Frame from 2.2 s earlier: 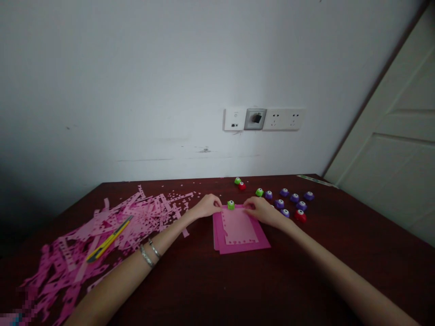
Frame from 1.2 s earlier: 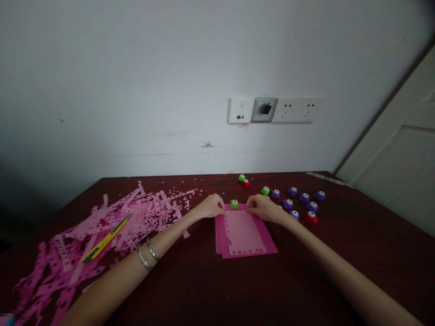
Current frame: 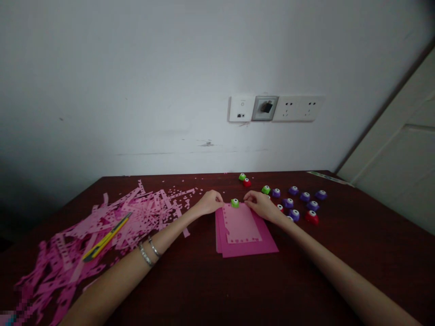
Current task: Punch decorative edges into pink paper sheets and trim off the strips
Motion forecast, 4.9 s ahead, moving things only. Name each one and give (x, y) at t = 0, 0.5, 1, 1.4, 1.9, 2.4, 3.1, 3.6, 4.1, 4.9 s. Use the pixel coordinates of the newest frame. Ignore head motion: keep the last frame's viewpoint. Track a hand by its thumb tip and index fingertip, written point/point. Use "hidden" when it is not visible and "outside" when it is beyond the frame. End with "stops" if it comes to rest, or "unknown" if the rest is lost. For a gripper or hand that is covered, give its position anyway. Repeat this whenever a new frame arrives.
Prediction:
green craft punch: (235, 203) (235, 203) (234, 204) (235, 204) (235, 205) (234, 203) (234, 202) (238, 196) (282, 177) (328, 220)
left hand: (223, 204)/(223, 207) (224, 198)/(223, 201) (238, 193)/(230, 202) (242, 202)/(230, 206) (241, 203)/(231, 206) (236, 196)/(227, 203) (251, 259)/(240, 225) (249, 262)/(241, 231) (248, 263)/(242, 232) (246, 265)/(241, 232)
right hand: (248, 202)/(245, 201) (246, 197)/(247, 199) (232, 197)/(246, 208) (232, 203)/(243, 210) (232, 203)/(244, 209) (232, 199)/(244, 208) (237, 207)/(234, 203) (239, 199)/(240, 197) (284, 180)/(285, 178) (330, 219)/(329, 209)

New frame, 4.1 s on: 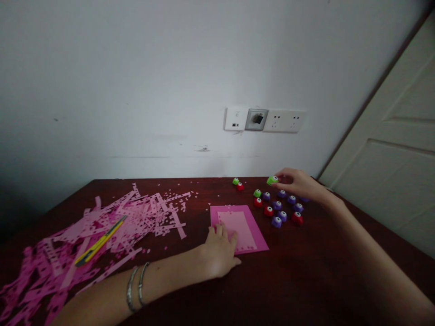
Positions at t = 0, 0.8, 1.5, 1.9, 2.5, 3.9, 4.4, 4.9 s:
green craft punch: (272, 181) (311, 220) stops
green craft punch: (236, 181) (236, 181) (236, 181) (236, 181) (235, 181) (238, 182) (238, 181) (234, 167)
left hand: (242, 262)/(235, 233) (240, 263)/(235, 233) (241, 265)/(236, 233) (236, 204)/(233, 186) (234, 184)/(235, 181) (236, 184)/(237, 182) (238, 183)/(238, 183) (232, 171)/(231, 173)
right hand: (273, 184)/(274, 182) (313, 220)/(312, 211) (240, 218)/(241, 221) stops

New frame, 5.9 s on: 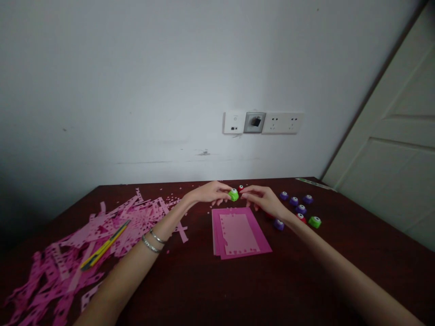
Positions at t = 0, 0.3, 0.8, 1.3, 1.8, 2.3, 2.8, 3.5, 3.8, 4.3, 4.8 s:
green craft punch: (234, 195) (235, 194) (236, 196) (235, 197) (232, 207) (231, 210) stops
left hand: (232, 198)/(236, 198) (233, 198)/(238, 196) (233, 197)/(234, 193) (234, 201)/(236, 199) (232, 212)/(233, 208) (231, 213)/(230, 211) (222, 216)/(222, 214) (221, 221)/(217, 220) (219, 219)/(215, 219) (218, 216)/(214, 218) (216, 214)/(213, 216)
right hand: (244, 196)/(241, 194) (240, 197)/(237, 194) (240, 200)/(235, 194) (238, 203)/(235, 199) (234, 210)/(232, 207) (234, 213)/(231, 208) (241, 217)/(240, 214) (244, 217)/(242, 219) (242, 216)/(240, 218) (240, 213)/(238, 214) (240, 209)/(237, 210)

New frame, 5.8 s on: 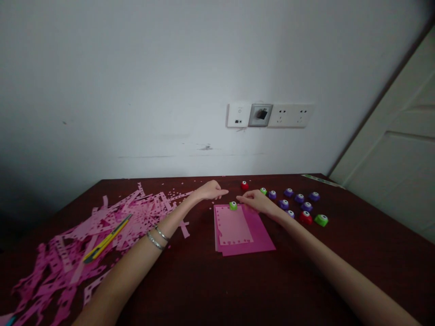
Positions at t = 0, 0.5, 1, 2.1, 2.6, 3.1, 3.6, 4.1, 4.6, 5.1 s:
green craft punch: (232, 206) (233, 207) (233, 208) (233, 205) (232, 205) (262, 183) (277, 187) stops
left hand: (230, 192)/(219, 199) (240, 203)/(228, 207) (240, 206)/(227, 208) (230, 217)/(219, 217) (229, 226)/(218, 222) (230, 229)/(219, 222) (230, 229)/(218, 223) (231, 231)/(220, 223) (237, 230)/(222, 224) (238, 188)/(236, 184)
right hand: (237, 197)/(244, 207) (230, 202)/(241, 211) (232, 205)/(242, 211) (236, 207)/(235, 202) (235, 207)/(233, 204) (262, 186)/(264, 185) (277, 188)/(281, 186) (277, 184)/(279, 180) (248, 217)/(257, 222) (251, 204)/(258, 211)

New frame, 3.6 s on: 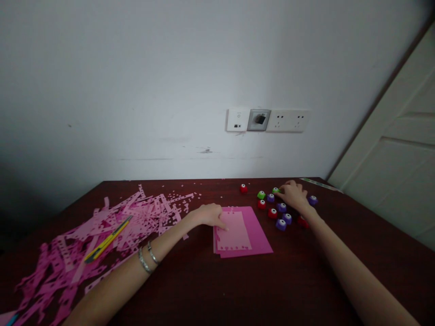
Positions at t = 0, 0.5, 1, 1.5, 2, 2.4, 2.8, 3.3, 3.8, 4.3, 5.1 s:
red craft punch: (243, 188) (243, 188) (243, 188) (243, 188) (243, 188) (243, 188) (243, 187) (242, 176) (236, 182) (232, 206) (233, 209)
left hand: (228, 232)/(217, 226) (230, 234)/(218, 226) (235, 233)/(221, 226) (237, 191)/(235, 187) (238, 188)/(241, 188) (240, 188)/(241, 188) (240, 189)/(241, 188) (240, 179)/(239, 178) (235, 186)/(237, 182) (233, 211)/(231, 207) (233, 211)/(230, 207)
right hand: (276, 192)/(279, 190) (275, 188)/(277, 184) (246, 220)/(255, 225) (250, 207)/(256, 214) (243, 190)/(249, 194) (243, 190)/(248, 190) (243, 191)/(247, 190) (243, 180)/(244, 180) (241, 188)/(238, 187) (239, 212)/(235, 211) (239, 213)/(236, 210)

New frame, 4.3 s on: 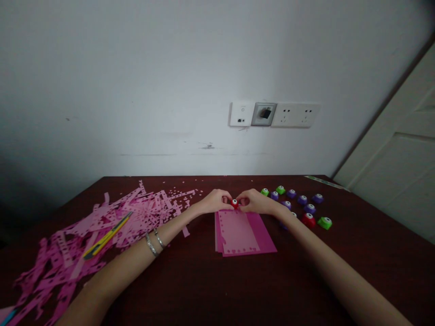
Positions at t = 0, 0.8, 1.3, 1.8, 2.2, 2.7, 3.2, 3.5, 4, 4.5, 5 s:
light pink paper sheet: (239, 232) (239, 232) (239, 232) (239, 238) (235, 233) (232, 230) (231, 229) (229, 227) stops
left hand: (235, 209)/(233, 204) (235, 209)/(233, 205) (224, 218)/(220, 215) (220, 217)/(218, 219) (219, 214)/(216, 215) (215, 209)/(214, 211) (214, 208)/(213, 211) stops
right hand: (242, 209)/(238, 208) (242, 210)/(239, 207) (245, 214)/(246, 214) (249, 215)/(248, 217) (248, 212)/(247, 216) (245, 210)/(242, 214) (243, 208)/(242, 212) (242, 207)/(241, 211) stops

